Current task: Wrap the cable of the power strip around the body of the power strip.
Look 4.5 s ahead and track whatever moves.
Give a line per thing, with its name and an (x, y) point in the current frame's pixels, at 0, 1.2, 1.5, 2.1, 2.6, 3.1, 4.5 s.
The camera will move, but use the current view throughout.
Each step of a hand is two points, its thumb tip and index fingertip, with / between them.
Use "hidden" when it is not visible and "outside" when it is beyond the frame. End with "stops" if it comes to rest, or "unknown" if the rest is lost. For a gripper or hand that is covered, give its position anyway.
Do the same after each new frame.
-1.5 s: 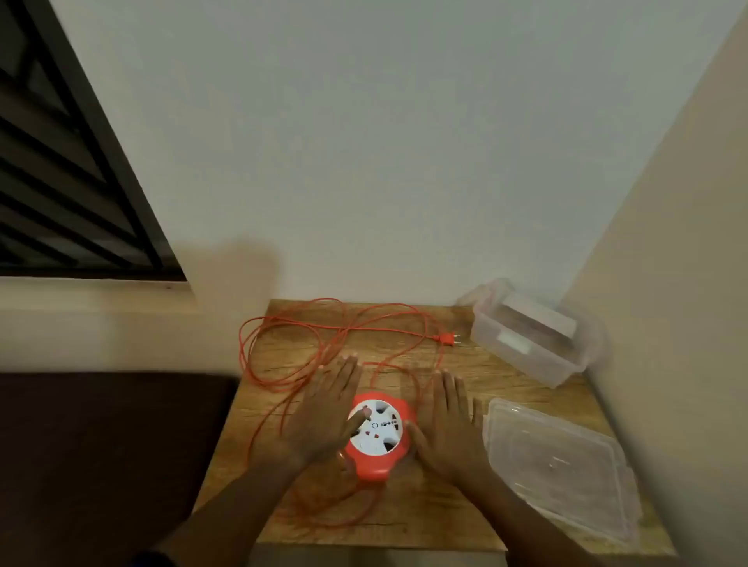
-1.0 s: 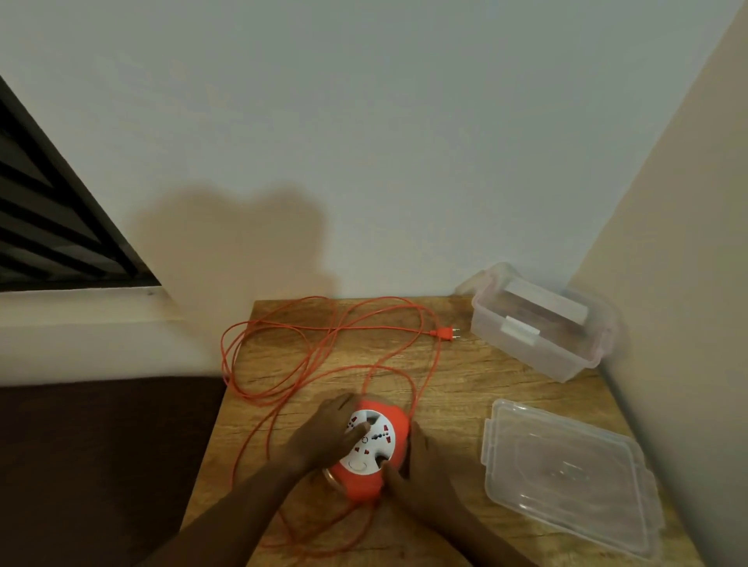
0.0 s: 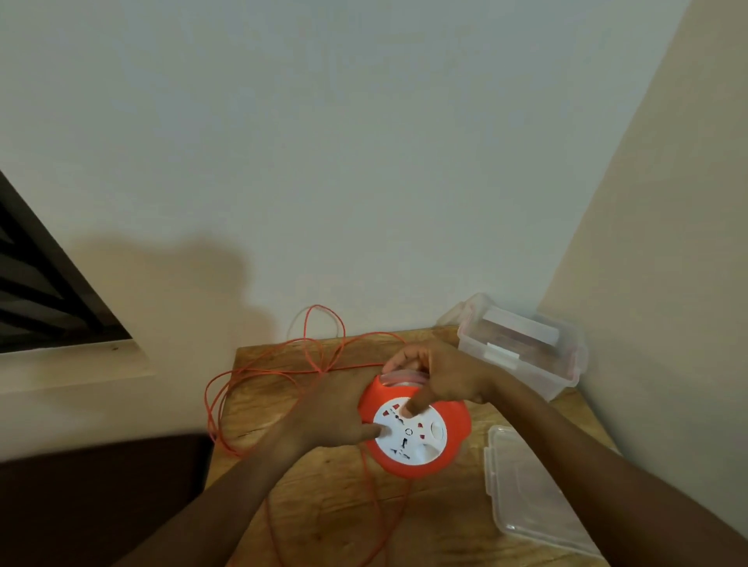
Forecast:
round orange and white power strip reel with cable: (411, 429) (387, 380) (385, 373) (388, 355) (392, 338) (390, 338) (390, 332)
left hand: (392, 433)/(391, 374) (345, 343)/(368, 347) (344, 333)/(361, 346) (344, 311)/(361, 317) (343, 305)/(364, 318) (344, 297)/(362, 306) (346, 289)/(367, 297)
right hand: (405, 414)/(386, 374) (398, 368)/(410, 327) (399, 398)/(380, 370) (388, 373)/(360, 337) (366, 348)/(388, 324) (409, 368)/(376, 357) (413, 359)/(378, 348)

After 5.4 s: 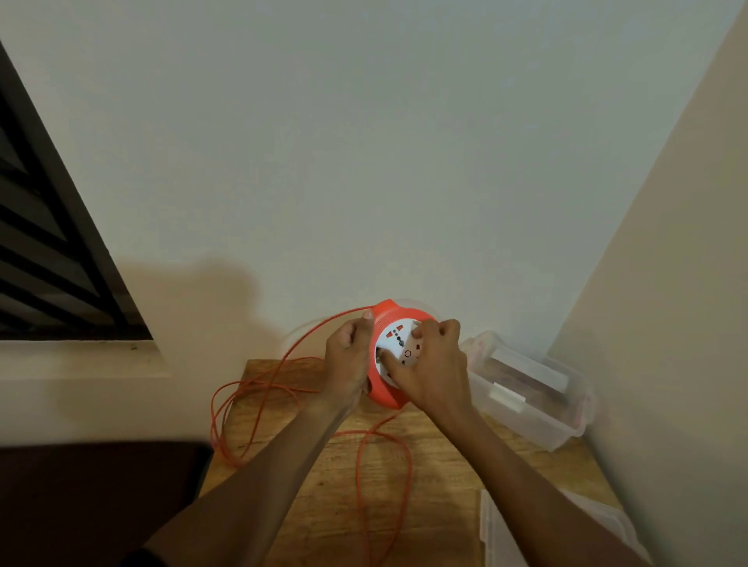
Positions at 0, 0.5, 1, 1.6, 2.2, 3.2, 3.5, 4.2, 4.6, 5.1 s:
round orange and white power strip reel with cable: (404, 353) (402, 357) (401, 352) (407, 355) (405, 352) (398, 351) (394, 357) (409, 345) (402, 346) (408, 335)
left hand: (367, 311)/(380, 334) (366, 311)/(382, 328) (368, 307)/(385, 317) (373, 309)/(384, 332) (373, 302)/(389, 315) (365, 301)/(382, 314) (365, 306)/(381, 320) (374, 301)/(393, 312) (367, 298)/(386, 308) (370, 290)/(388, 301)
right hand: (379, 355)/(413, 332) (412, 387)/(380, 368) (397, 376)/(392, 336) (412, 381)/(402, 354) (406, 373)/(389, 333) (423, 374)/(380, 355) (414, 388)/(372, 362) (394, 336)/(421, 319) (420, 378)/(390, 360) (402, 362)/(393, 318)

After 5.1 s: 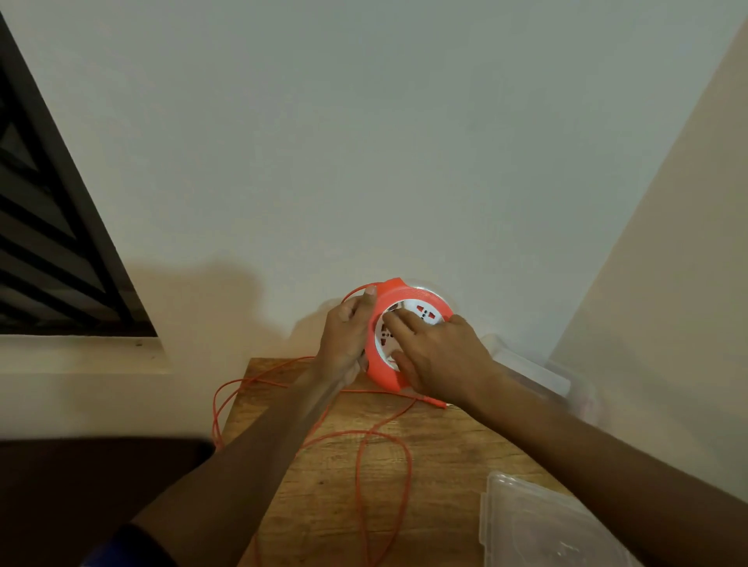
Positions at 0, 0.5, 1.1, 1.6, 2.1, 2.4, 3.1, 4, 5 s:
round orange and white power strip reel with cable: (409, 334) (406, 331) (409, 337) (406, 331) (403, 343) (404, 343) (401, 333) (395, 349) (383, 370)
left hand: (372, 289)/(389, 301) (366, 288)/(384, 295) (378, 285)/(398, 295) (369, 283)/(384, 301) (381, 287)/(398, 304) (383, 287)/(401, 300) (362, 288)/(382, 298) (360, 297)/(385, 304) (362, 321)/(376, 334)
right hand: (402, 362)/(394, 318) (410, 352)/(400, 321) (414, 365)/(399, 323) (403, 338)/(426, 309) (430, 360)/(395, 359) (417, 355)/(375, 355) (401, 353)/(408, 321) (410, 372)/(375, 348) (398, 418)/(386, 378)

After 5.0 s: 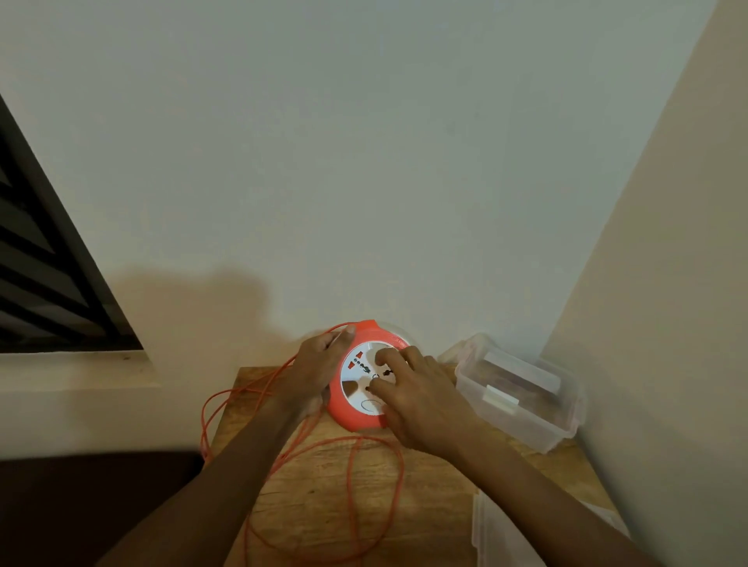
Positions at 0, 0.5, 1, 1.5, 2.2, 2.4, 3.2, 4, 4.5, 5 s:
round orange and white power strip reel with cable: (373, 376) (378, 388) (383, 379) (379, 373) (378, 384) (381, 378) (385, 367) (382, 360) (383, 368) (381, 367)
left hand: (351, 329)/(365, 340) (365, 335)/(375, 352) (364, 330)/(376, 345) (352, 327)/(364, 339) (363, 334)/(373, 347) (366, 329)/(376, 345) (361, 319)/(371, 331) (357, 314)/(367, 321) (361, 319)/(374, 329) (360, 318)/(373, 329)
right hand: (390, 424)/(376, 385) (397, 416)/(361, 392) (382, 408)/(365, 360) (393, 407)/(377, 373) (390, 411)/(355, 391) (387, 403)/(370, 369) (407, 403)/(370, 378) (363, 376)/(372, 334) (404, 393)/(367, 385) (391, 388)/(353, 368)

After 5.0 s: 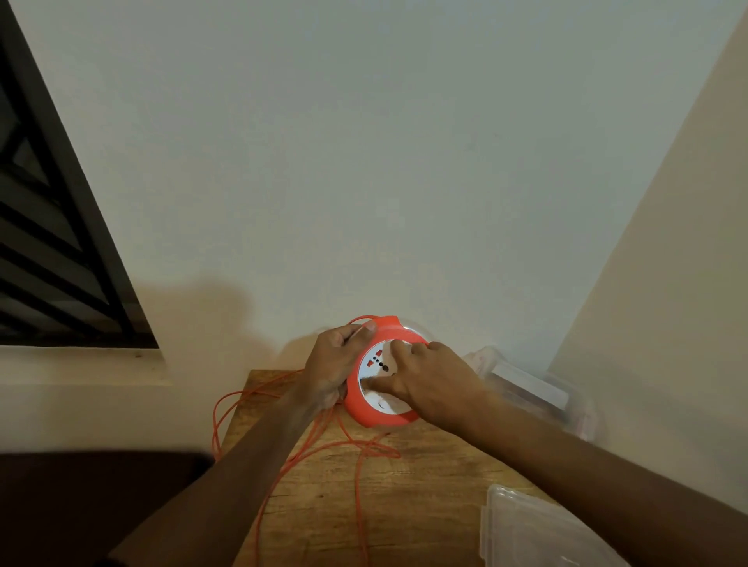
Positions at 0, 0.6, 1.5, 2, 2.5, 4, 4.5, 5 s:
right hand: (399, 393)/(363, 371) (401, 404)/(389, 362) (401, 406)/(373, 364) (389, 379)/(387, 340) (408, 394)/(370, 372) (401, 397)/(372, 354) (379, 385)/(405, 349) (417, 391)/(386, 350)

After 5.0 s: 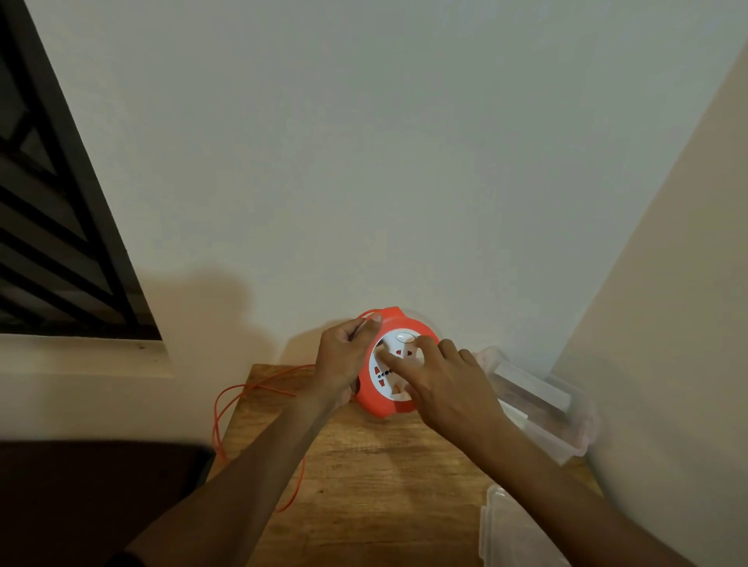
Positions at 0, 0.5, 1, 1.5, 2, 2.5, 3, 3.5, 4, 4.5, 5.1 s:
round orange and white power strip reel with cable: (399, 362) (402, 356) (409, 367) (403, 365) (413, 358) (410, 365) (405, 375) (401, 378) (399, 375) (400, 376) (396, 383)
left hand: (376, 315)/(386, 321) (379, 310)/(389, 317) (384, 321)/(395, 327) (376, 319)/(385, 323) (389, 319)/(395, 332) (385, 322)/(395, 328) (384, 329)/(393, 331) (383, 329)/(391, 333) (377, 330)/(383, 336) (379, 331)/(386, 334) (380, 336)/(386, 339)
right hand: (421, 390)/(391, 349) (391, 375)/(392, 333) (407, 354)/(428, 351) (416, 396)/(389, 350) (393, 363)/(416, 330) (422, 383)/(423, 356) (430, 408)/(395, 391) (410, 407)/(377, 366) (384, 385)/(412, 353) (419, 416)/(391, 399) (409, 424)/(380, 368)

